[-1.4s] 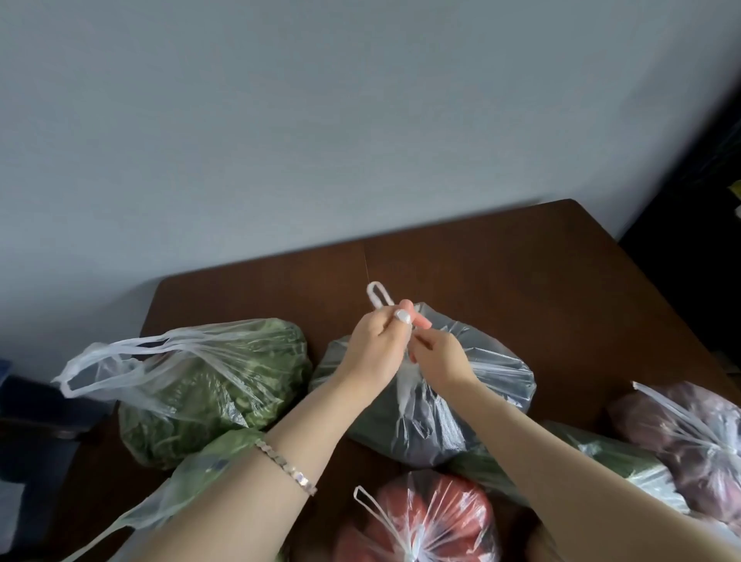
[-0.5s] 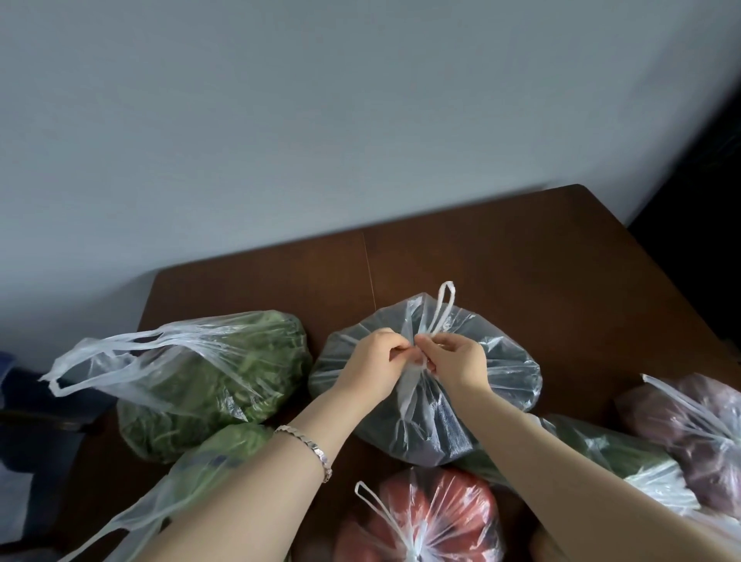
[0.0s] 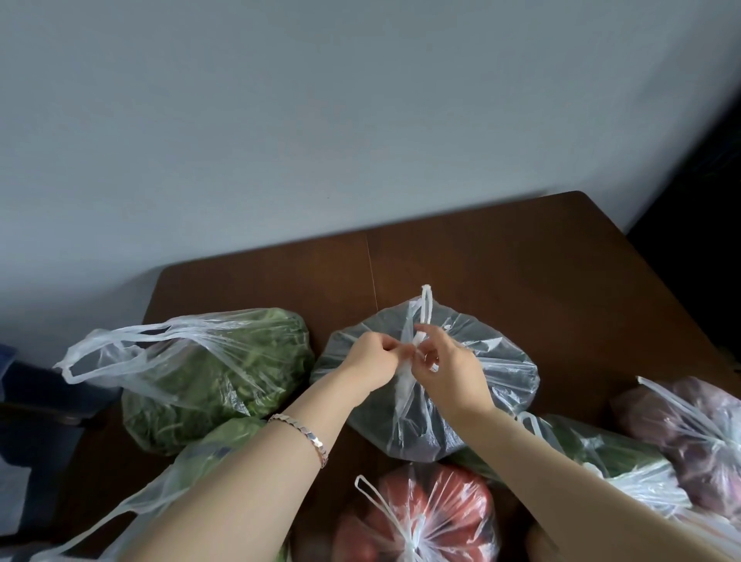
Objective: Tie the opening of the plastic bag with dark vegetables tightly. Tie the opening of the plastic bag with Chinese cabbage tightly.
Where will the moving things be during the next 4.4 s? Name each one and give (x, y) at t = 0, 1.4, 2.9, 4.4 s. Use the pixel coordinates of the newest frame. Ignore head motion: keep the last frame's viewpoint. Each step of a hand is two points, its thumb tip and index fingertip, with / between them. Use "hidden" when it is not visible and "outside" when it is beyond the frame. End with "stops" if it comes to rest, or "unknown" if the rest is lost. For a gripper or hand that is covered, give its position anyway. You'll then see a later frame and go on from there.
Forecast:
plastic bag of dark vegetables: (425, 378) (426, 378) (426, 382) (415, 392)
left hand: (411, 339)/(406, 343) (410, 353)/(414, 356) (389, 377)/(390, 361) (83, 559)/outside
right hand: (414, 352)/(414, 322) (419, 368)/(409, 363) (404, 365)/(413, 364) outside

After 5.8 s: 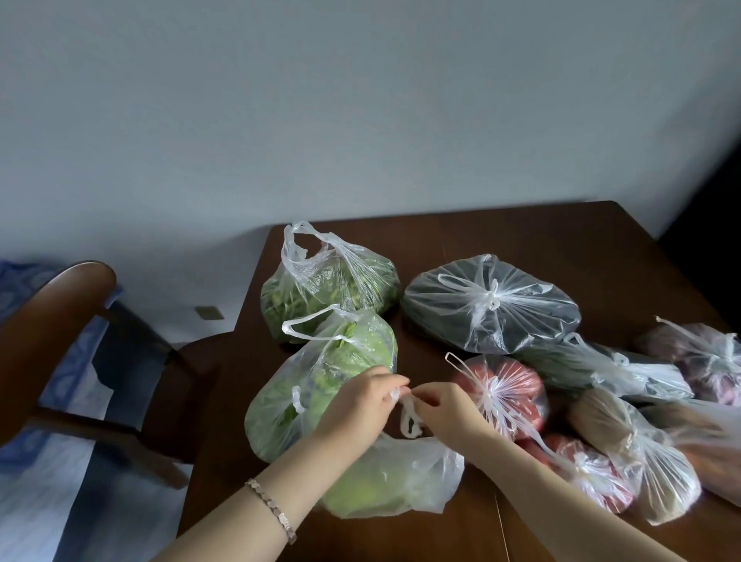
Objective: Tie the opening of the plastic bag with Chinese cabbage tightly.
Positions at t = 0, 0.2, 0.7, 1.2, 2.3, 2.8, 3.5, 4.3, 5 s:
small cloudy bag of pale green vegetables: (390, 476) (375, 478) (382, 463) (353, 497) (376, 479) (378, 472) (375, 488) (390, 479) (387, 492)
left hand: (403, 381)/(407, 365) (395, 369)/(392, 394) (337, 364)/(356, 374) (382, 499)/(369, 443) (362, 398)/(374, 414) (375, 377)/(407, 404) (370, 356)/(383, 376) (404, 428)/(404, 432) (405, 439)/(394, 448)
right hand: (404, 399)/(400, 409) (405, 413)/(391, 380) (453, 381)/(448, 391) (378, 469)/(372, 426) (448, 404)/(453, 407) (397, 405)/(384, 410) (377, 443)/(392, 470) (402, 417)/(400, 435) (396, 441)/(384, 433)

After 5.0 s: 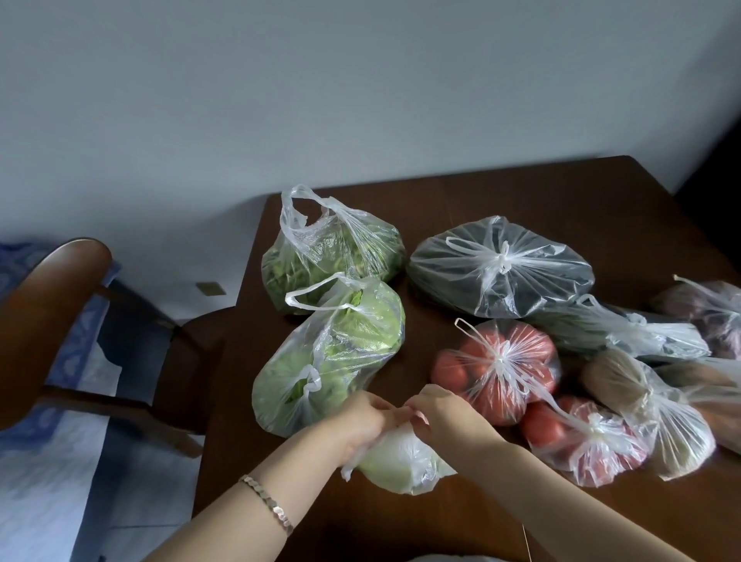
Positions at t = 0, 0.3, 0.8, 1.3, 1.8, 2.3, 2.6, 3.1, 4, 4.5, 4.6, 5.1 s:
small cloudy bag of pale green vegetables: (402, 459) (405, 452) (412, 450) (402, 453) (383, 447) stops
plastic bag of two cabbage heads: (329, 355) (329, 355) (329, 355) (329, 355) (329, 350) (320, 363) (336, 366) (350, 371) stops
left hand: (418, 406)/(406, 415) (417, 393)/(410, 401) (417, 390)/(418, 399) (408, 390)/(405, 405) (347, 350)/(350, 349) (279, 343)/(257, 359) (273, 309)/(247, 331) (347, 324)/(348, 307) (363, 353)/(362, 344) (359, 367)/(351, 374) (350, 370)/(339, 376) (343, 343)/(339, 348)
right hand: (409, 409)/(395, 401) (411, 398)/(401, 396) (417, 409)/(404, 396) (417, 410)/(426, 423) (377, 317)/(377, 290) (365, 288)/(394, 319) (384, 322)/(421, 355) (391, 323)/(398, 331) (359, 362)/(345, 343) (368, 334)/(363, 345) (350, 345)/(349, 356) (357, 364)/(341, 359)

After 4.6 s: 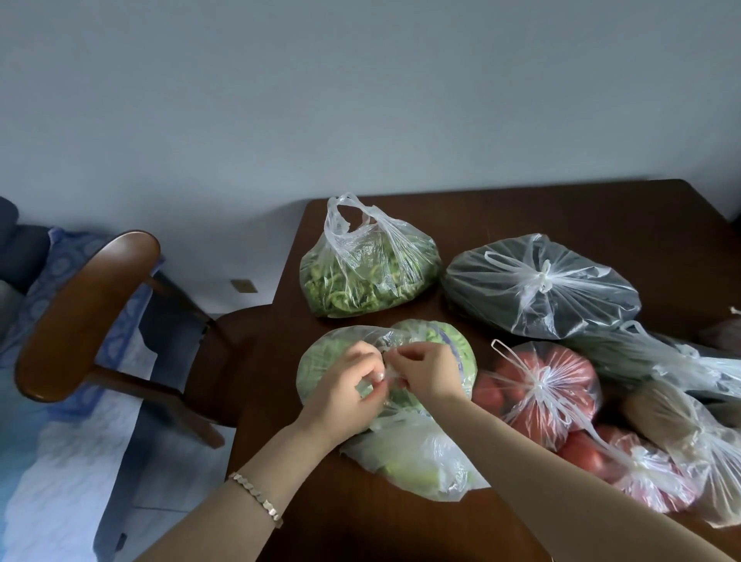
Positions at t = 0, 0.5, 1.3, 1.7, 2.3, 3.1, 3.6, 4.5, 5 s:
left hand: (387, 376)/(377, 381) (380, 349)/(376, 354) (337, 323)/(319, 337) (360, 313)/(366, 325) (360, 298)/(389, 331) (366, 311)/(392, 338) (338, 322)/(348, 316) (353, 324)/(382, 339) (364, 312)/(374, 331)
right hand: (386, 352)/(386, 362) (393, 371)/(379, 364) (402, 360)/(416, 386) (401, 422)/(416, 431) (419, 451)/(407, 430) (389, 358)/(410, 373) (398, 387)/(407, 408) (386, 330)/(380, 326) (371, 338)/(371, 354)

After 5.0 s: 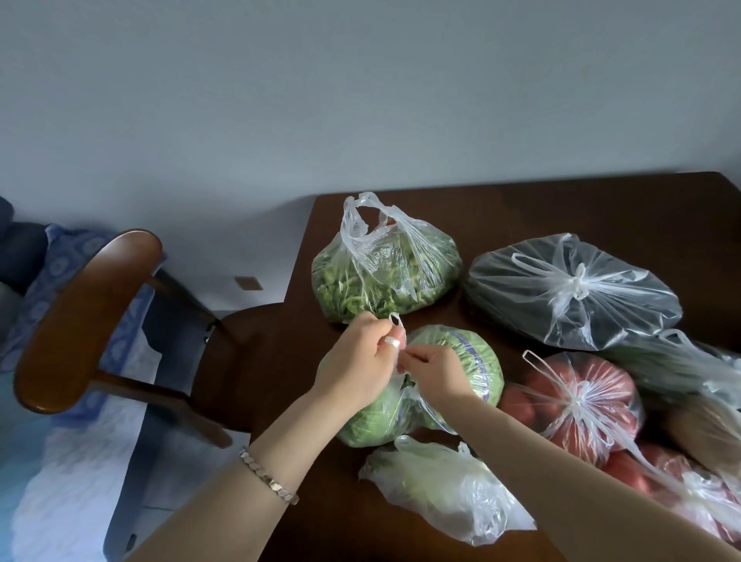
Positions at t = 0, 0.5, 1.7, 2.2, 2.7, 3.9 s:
left hand: (392, 328)/(402, 349) (409, 321)/(411, 332) (411, 368)/(407, 366) (404, 377)/(402, 377) (397, 370)/(397, 371) (376, 370)/(386, 373)
right hand: (397, 354)/(399, 374) (402, 365)/(397, 374) (393, 364)/(410, 351) (402, 380)/(396, 372) (397, 376)/(405, 371) (414, 406)/(417, 420)

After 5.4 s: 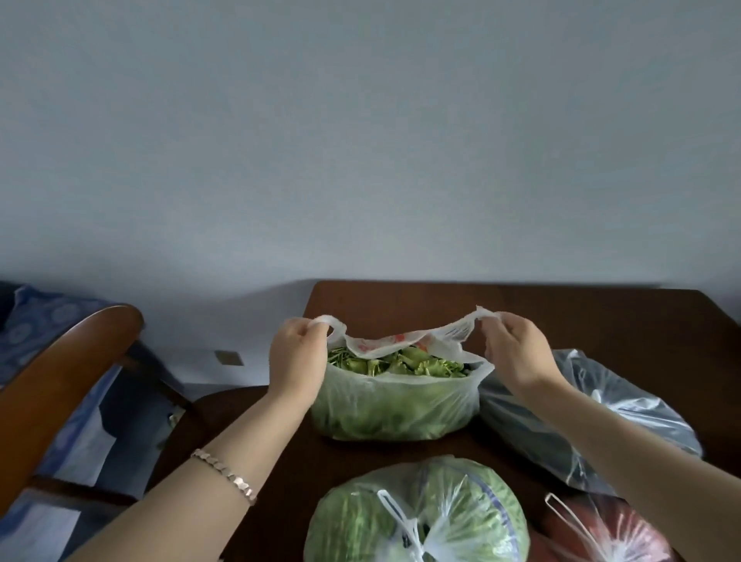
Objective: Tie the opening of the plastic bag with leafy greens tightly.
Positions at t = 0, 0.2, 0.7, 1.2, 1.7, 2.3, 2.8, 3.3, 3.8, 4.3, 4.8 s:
plastic bag of leafy greens: (397, 389) (401, 417) (422, 435) (418, 435) (392, 430) (393, 427) (394, 430) (389, 429) (396, 420) (392, 410) (400, 406)
left hand: (322, 322)/(327, 335) (355, 345)/(338, 365) (397, 360)/(418, 357) (432, 379)/(410, 361) (413, 369)/(411, 361) (414, 369)/(423, 370) (419, 391)/(411, 397) (400, 372)/(395, 380) (343, 369)/(338, 376) (389, 417)/(388, 391) (351, 356)/(365, 354)
right hand: (486, 318)/(493, 343) (488, 349)/(513, 368) (464, 352)/(450, 352) (419, 360)/(415, 368) (403, 370)/(394, 362) (416, 366)/(421, 372) (437, 355)/(433, 369) (410, 394)/(394, 382) (455, 380)/(461, 407) (408, 406)/(395, 393) (441, 355)/(448, 353)

